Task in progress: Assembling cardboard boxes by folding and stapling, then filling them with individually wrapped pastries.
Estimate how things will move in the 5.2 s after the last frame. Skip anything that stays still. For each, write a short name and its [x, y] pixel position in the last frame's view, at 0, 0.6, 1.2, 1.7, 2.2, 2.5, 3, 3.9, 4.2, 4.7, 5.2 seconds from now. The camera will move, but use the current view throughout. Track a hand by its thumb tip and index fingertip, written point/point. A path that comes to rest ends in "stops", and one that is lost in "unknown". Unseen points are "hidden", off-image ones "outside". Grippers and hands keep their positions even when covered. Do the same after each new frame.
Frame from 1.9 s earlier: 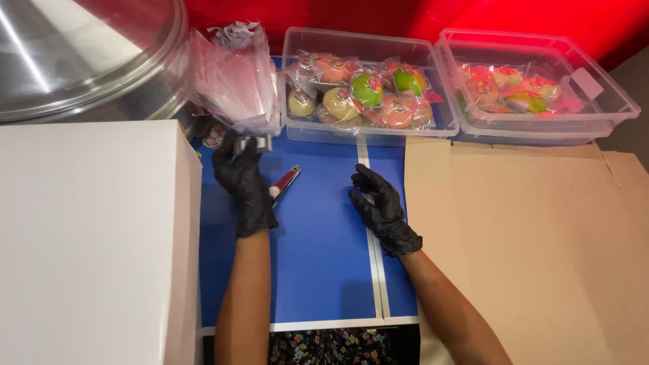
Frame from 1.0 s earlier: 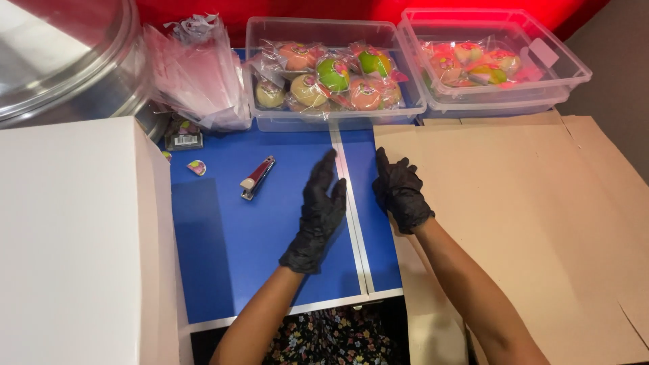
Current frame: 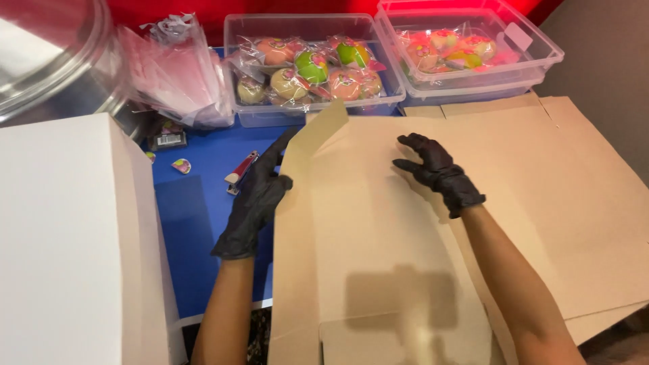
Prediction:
brown cardboard box blank: [406, 248] [398, 248] [372, 238] [360, 250] [360, 247] [354, 247] [353, 249] [374, 251] [369, 250] [354, 240] [366, 247]
left hand: [298, 187]/[299, 131] [298, 151]/[297, 148] [288, 153]/[280, 139] [292, 147]/[301, 151] [290, 152]/[296, 150] [289, 152]/[289, 151] [293, 158]/[294, 153] [292, 158]/[294, 155] [292, 152]/[293, 152] [300, 147]/[301, 146] [293, 147]/[297, 142]
right hand: [397, 164]/[401, 139] [338, 185]/[337, 158] [326, 143]/[331, 130] [323, 170]/[320, 156] [297, 201]/[292, 181] [303, 173]/[294, 145] [347, 145]/[352, 116] [390, 176]/[382, 159] [362, 166]/[346, 139] [308, 262]/[287, 259] [297, 197]/[294, 173]

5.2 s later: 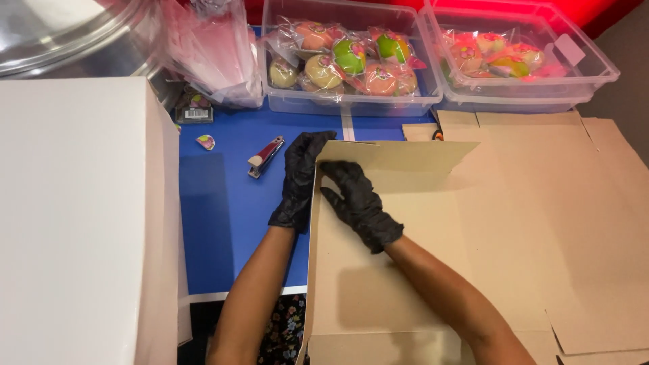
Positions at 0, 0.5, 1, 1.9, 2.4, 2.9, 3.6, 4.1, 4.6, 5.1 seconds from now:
red and silver stapler: [266, 156] [266, 156] [273, 151] [343, 131] [410, 137] [334, 172] [349, 170] [358, 167] [369, 169] [354, 173]
brown cardboard box blank: [396, 248] [388, 253] [391, 251] [392, 251] [389, 245] [379, 227] [376, 231] [377, 229] [380, 227] [374, 229]
left hand: [324, 136]/[329, 131] [322, 143]/[322, 141] [282, 155]/[266, 140] [342, 136]/[340, 126] [337, 144]/[337, 136] [318, 121]/[319, 106] [308, 117]/[313, 113] [312, 112]/[310, 111] [314, 121]/[308, 113] [313, 132]/[311, 115]
right hand: [320, 187]/[321, 163] [344, 155]/[345, 137] [346, 153]/[346, 136] [348, 139]/[361, 117] [426, 135]/[423, 128] [332, 150]/[327, 155] [366, 136]/[344, 144] [351, 144]/[347, 132] [382, 143]/[368, 148] [362, 139]/[334, 126]

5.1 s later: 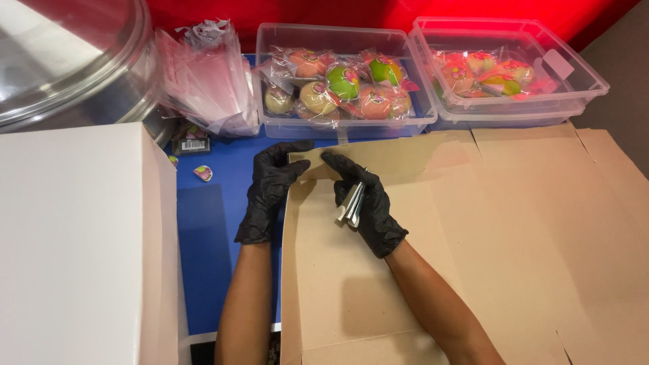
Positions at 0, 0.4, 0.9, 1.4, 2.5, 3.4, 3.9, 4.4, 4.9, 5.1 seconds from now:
red and silver stapler: [352, 204] [354, 199] [342, 194] [370, 168] [341, 137] [337, 136] [340, 137] [340, 141] [356, 135] [411, 117]
left hand: [309, 162]/[307, 145] [302, 160]/[306, 149] [306, 156]/[308, 144] [312, 156]/[311, 146] [308, 152]/[306, 150] [309, 155]/[309, 147] [335, 151]/[333, 118] [338, 165]/[335, 132] [340, 179]/[334, 146] [315, 169]/[320, 152]
right hand: [359, 168]/[330, 156] [368, 171]/[354, 183] [320, 202]/[328, 193] [359, 146]/[348, 158] [315, 135]/[331, 144] [312, 134]/[331, 148] [318, 130]/[332, 143] [319, 132]/[328, 150] [332, 128]/[346, 144] [403, 97]/[397, 112]

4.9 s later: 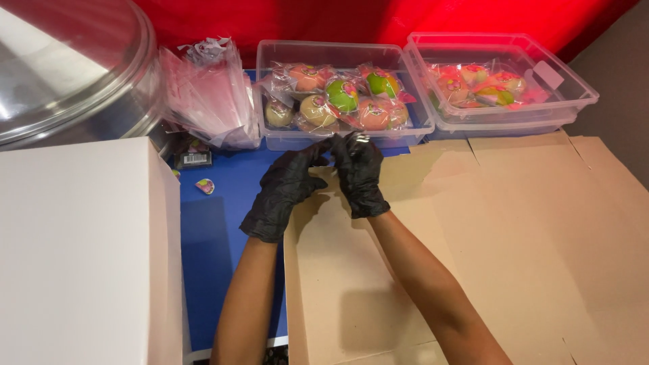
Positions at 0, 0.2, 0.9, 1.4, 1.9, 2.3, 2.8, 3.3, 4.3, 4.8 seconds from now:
red and silver stapler: [357, 145] [410, 127] [464, 154] [450, 161] [458, 168] [401, 201] [393, 197] [382, 153] [430, 118] [417, 119]
brown cardboard box blank: [373, 269] [370, 272] [382, 278] [380, 265] [360, 260] [355, 272] [363, 271] [357, 251] [347, 249] [345, 252]
left hand: [341, 188]/[335, 156] [316, 179]/[321, 162] [357, 164]/[360, 156] [394, 173]/[393, 162] [357, 151]/[353, 145] [384, 175]/[374, 174] [375, 183]/[376, 172] [363, 158]/[364, 157] [362, 144]/[359, 146] [362, 145]/[358, 142]
right hand: [333, 138]/[347, 154] [402, 107]/[396, 122] [454, 153]/[454, 169] [430, 161]/[435, 174] [439, 163]/[444, 174] [399, 202]/[406, 201] [396, 186]/[399, 186] [378, 161]/[384, 153] [424, 86]/[403, 105] [416, 107]/[403, 115]

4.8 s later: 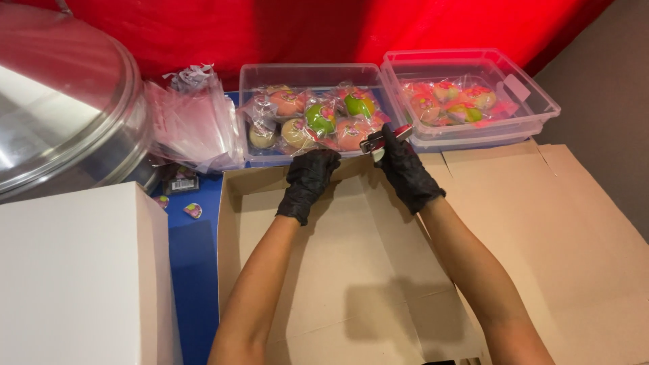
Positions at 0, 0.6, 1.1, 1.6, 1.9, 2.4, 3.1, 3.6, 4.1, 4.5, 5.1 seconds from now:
red and silver stapler: [385, 141] [360, 146] [357, 147] [357, 149] [357, 149] [410, 121] [445, 164] [450, 106] [387, 172] [403, 166] [403, 172]
brown cardboard box blank: [324, 266] [324, 269] [322, 270] [324, 272] [327, 272] [320, 271] [335, 234] [341, 195] [342, 282] [335, 297] [323, 287]
left hand: [337, 164]/[334, 161] [339, 167]/[338, 162] [336, 164]/[333, 162] [352, 175]/[345, 162] [354, 165]/[344, 148] [326, 150]/[337, 137] [260, 140]/[261, 98] [228, 108]/[245, 66] [263, 164]/[263, 154] [361, 178]/[366, 169] [352, 178]/[358, 168]
right hand: [383, 130]/[373, 137] [336, 148]/[351, 155] [337, 153]/[345, 156] [336, 154]/[346, 159] [338, 156]/[346, 162] [400, 110]/[384, 127] [461, 174]/[444, 158] [436, 124]/[441, 117] [386, 187]/[386, 172] [387, 178]/[390, 175] [387, 196]/[395, 185]

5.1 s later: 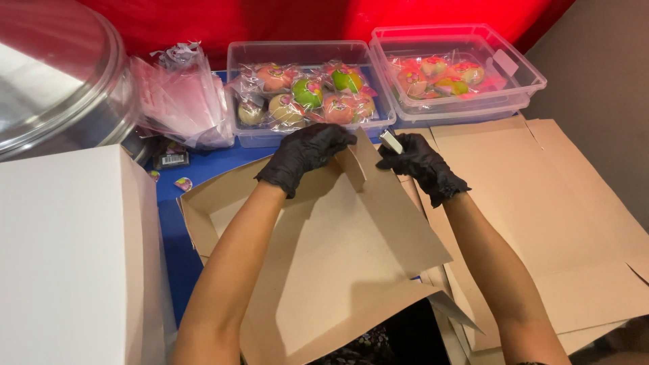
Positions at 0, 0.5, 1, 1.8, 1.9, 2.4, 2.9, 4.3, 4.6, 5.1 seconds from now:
red and silver stapler: [391, 142] [373, 149] [371, 101] [335, 143] [324, 151] [340, 135] [344, 128] [333, 137] stops
brown cardboard box blank: [314, 253] [312, 261] [350, 218] [365, 244] [364, 244] [369, 243] [368, 242] [373, 242] [374, 242] [371, 247]
left hand: [342, 148]/[347, 138] [353, 143]/[351, 135] [319, 103]/[323, 91] [300, 154]/[305, 147] [302, 154]/[306, 146] [305, 153]/[299, 143] [306, 144]/[300, 140] [332, 164]/[319, 140] [335, 169]/[323, 141] [331, 177]/[324, 148]
right hand: [376, 167]/[384, 155] [366, 172]/[367, 157] [369, 110]/[375, 97] [330, 153]/[333, 136] [325, 154]/[321, 140] [331, 138]/[334, 132] [331, 134]/[333, 119] [313, 140]/[327, 148] stops

